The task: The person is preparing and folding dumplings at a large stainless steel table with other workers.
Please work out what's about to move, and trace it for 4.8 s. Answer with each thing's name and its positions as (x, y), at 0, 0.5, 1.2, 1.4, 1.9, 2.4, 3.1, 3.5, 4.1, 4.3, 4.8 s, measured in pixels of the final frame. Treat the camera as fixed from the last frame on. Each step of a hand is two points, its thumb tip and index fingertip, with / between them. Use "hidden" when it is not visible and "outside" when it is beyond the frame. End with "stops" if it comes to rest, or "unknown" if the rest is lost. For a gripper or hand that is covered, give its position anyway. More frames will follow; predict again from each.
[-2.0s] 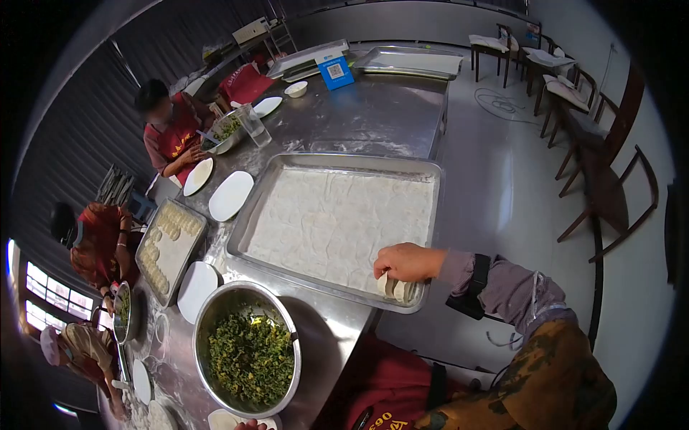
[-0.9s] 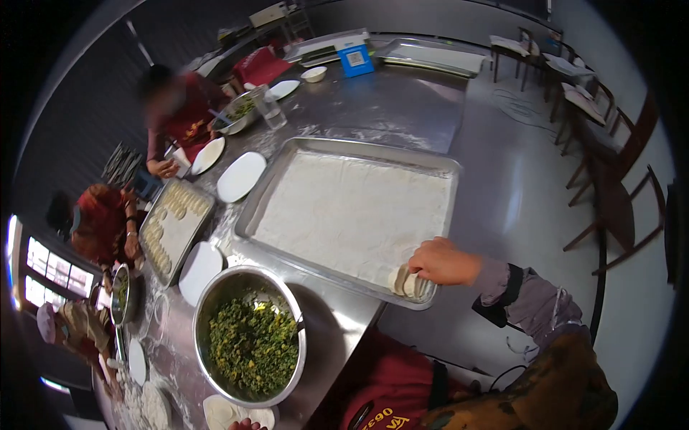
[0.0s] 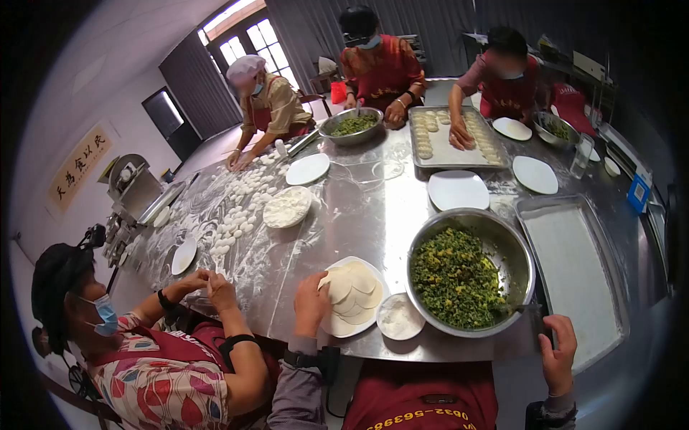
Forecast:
small white flour bowl: (401, 316) (401, 316) (401, 317) (401, 316) (420, 266) (404, 214) (381, 199) stops
white plate of dumpling wrappers: (353, 296) (352, 298) (348, 294) (348, 294) (348, 294) (348, 294) (348, 294) (357, 302) (372, 303) (372, 303) (376, 298)
steel bowl of green filling: (470, 273) (470, 273) (471, 273) (473, 274) (498, 298) (494, 296) (465, 291) stops
flat metal filling spatula: (517, 309) (519, 307) (515, 310) (514, 314) (537, 340) (533, 336) (508, 316) (502, 327) (516, 323) stops
left hand: (328, 287)/(325, 272) (341, 284)/(349, 273) (384, 318)/(382, 308) (386, 321)/(381, 309) (406, 276)/(397, 270) (396, 223)/(387, 223) (314, 264)/(314, 263) (324, 297)/(320, 299) (340, 316)/(331, 304) (339, 306)/(330, 296) (367, 300)/(365, 282)
right hand: (546, 337)/(548, 321) (525, 313)/(529, 294) (514, 308)/(517, 306) (515, 313)/(519, 312) (539, 342)/(545, 339) (537, 337)/(537, 334) (507, 317)/(508, 313) (502, 329)/(503, 325) (517, 327)/(517, 319) (518, 325)/(518, 314) (520, 328)/(521, 320)

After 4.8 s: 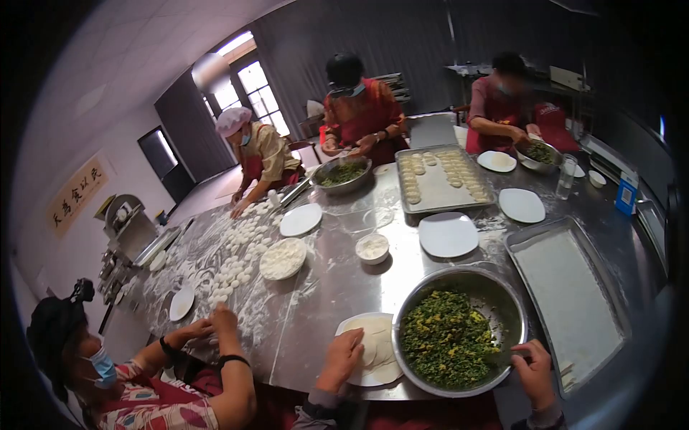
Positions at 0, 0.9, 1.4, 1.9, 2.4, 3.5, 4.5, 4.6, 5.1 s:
flat metal filling spatula: (508, 356) (497, 364) (498, 364) (506, 343) (506, 320) (504, 349) (515, 335) (515, 333) (471, 366)
dumpling wrapper: hidden (356, 350) (354, 356) (368, 355) (368, 357) (409, 357) (441, 357) (448, 356) (454, 346)
left hand: (364, 348)/(362, 330) (347, 356)/(344, 335) (343, 346)/(339, 340) (348, 354)/(354, 345) (356, 361)/(363, 346) (385, 356)/(397, 342) (424, 354)/(438, 344) (428, 349)/(447, 342) (425, 336)/(454, 333)
right hand: (514, 360)/(515, 352) (492, 368)/(493, 362) (494, 367)/(495, 363) (519, 347)/(515, 339) (514, 319)/(512, 316) (506, 353)/(506, 350) (523, 328)/(518, 327) (525, 327)/(520, 326) (481, 391)/(477, 381)

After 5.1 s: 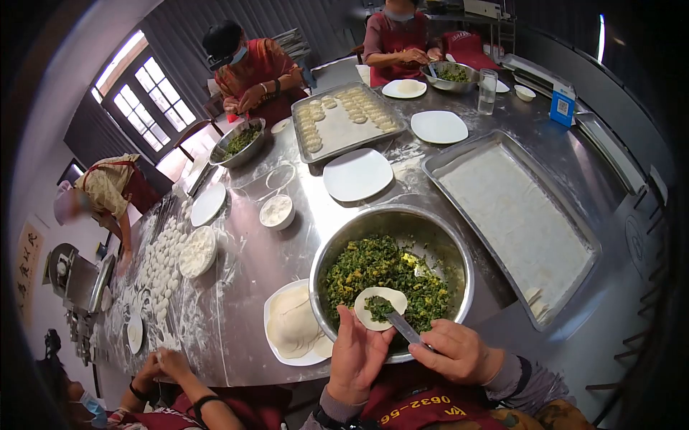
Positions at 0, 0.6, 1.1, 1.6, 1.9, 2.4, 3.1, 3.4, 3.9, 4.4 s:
flat metal filling spatula: (406, 329) (437, 309) (460, 270) (454, 294) (454, 288) (398, 323) (397, 337) (398, 333) (416, 317) (407, 320)
dumpling wrapper: (380, 307) (384, 321) (328, 328) (343, 335) (353, 334) (367, 320) (369, 329) (370, 334) (374, 336) (377, 335)
left hand: (337, 305)/(377, 290) (339, 316)/(382, 303) (281, 336)/(312, 311) (305, 340)/(327, 320) (313, 337)/(340, 320) (319, 320)/(360, 299) unknown
right hand: (429, 355)/(416, 347) (460, 299)/(448, 297) (475, 276)/(472, 269) (466, 291)/(460, 288) (467, 281)/(459, 279) (436, 344)/(423, 339) (444, 326)/(432, 323) (436, 323)/(426, 320) (444, 298)/(433, 299) (435, 293)/(428, 296)

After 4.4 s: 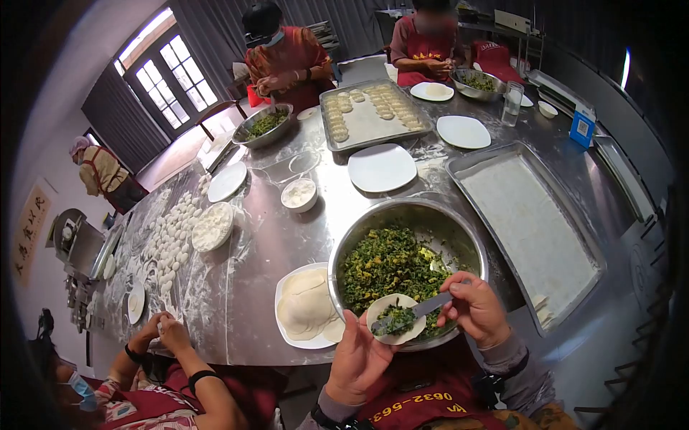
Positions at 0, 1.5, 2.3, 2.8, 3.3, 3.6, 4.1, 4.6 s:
flat metal filling spatula: (426, 306) (475, 301) stops
dumpling wrapper: (395, 319) (416, 330) (395, 333) (397, 332) stops
left hand: (343, 310)/(391, 298) (395, 321)/(415, 306) (402, 345)/(395, 314) (405, 342)/(402, 314) (407, 343)/(409, 317) (402, 341)/(398, 319) (399, 336)/(401, 318) (406, 341)/(401, 313)
right hand: (455, 284)/(447, 286) (430, 346)/(435, 338) (430, 324)/(428, 310) (417, 335)/(422, 325) stops

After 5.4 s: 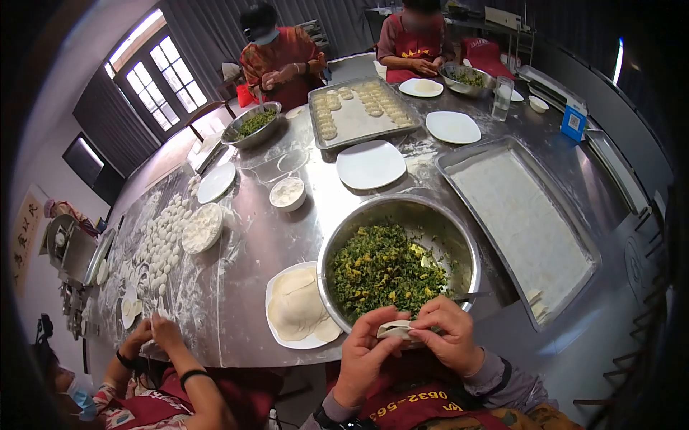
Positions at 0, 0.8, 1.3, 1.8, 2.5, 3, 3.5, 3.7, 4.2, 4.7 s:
dumpling wrapper: (396, 331) (399, 329) (397, 328) (392, 322) (392, 326) (396, 328) (390, 322) (391, 326) (397, 331) (410, 342)
left hand: (398, 338)/(392, 308) (398, 335)/(395, 306) (403, 337)/(394, 300) (390, 328)/(388, 299) (385, 326)/(381, 299) (393, 336)/(394, 310) (392, 335)/(385, 304) (393, 335)/(388, 305) (396, 338)/(372, 293) (403, 337)/(402, 310)
right hand: (413, 333)/(416, 326) (415, 330)/(416, 323) (410, 329)/(411, 320) (400, 325)/(403, 319) (399, 326)/(402, 319) (396, 324)/(400, 316) (392, 324)/(396, 314) (391, 328)/(394, 320) (391, 338)/(379, 316) (400, 337)/(391, 327)

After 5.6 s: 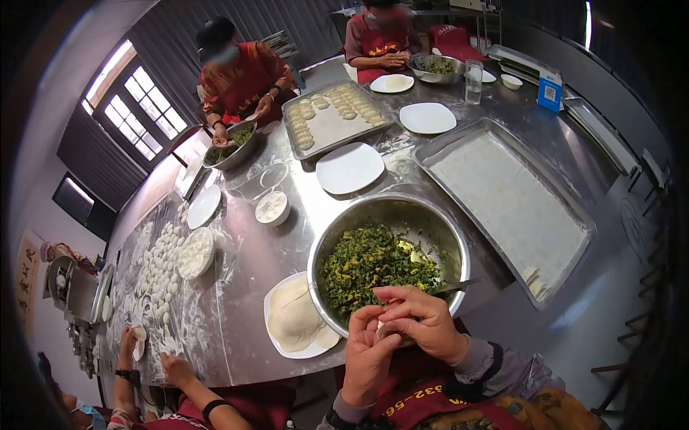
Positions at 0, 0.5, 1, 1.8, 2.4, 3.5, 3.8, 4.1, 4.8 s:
dumpling wrapper: (385, 330) (392, 327) (393, 329) (393, 326) (394, 336) hidden hidden (397, 337) (403, 328)
left hand: (395, 336)/(381, 310) (369, 329)/(389, 307) (364, 329)/(389, 310) (357, 325)/(388, 307) (370, 321)/(399, 309) (379, 320)/(415, 316) (369, 322)/(416, 312) (362, 320)/(414, 311) (348, 321)/(403, 307)
right hand: (390, 328)/(381, 317) (395, 324)/(387, 309) (397, 321)/(388, 308) (393, 324)/(384, 306) (399, 332)/(388, 321) (404, 343)/(397, 340) (401, 348)/(393, 342) (408, 337)/(397, 334) (406, 329)/(395, 315)

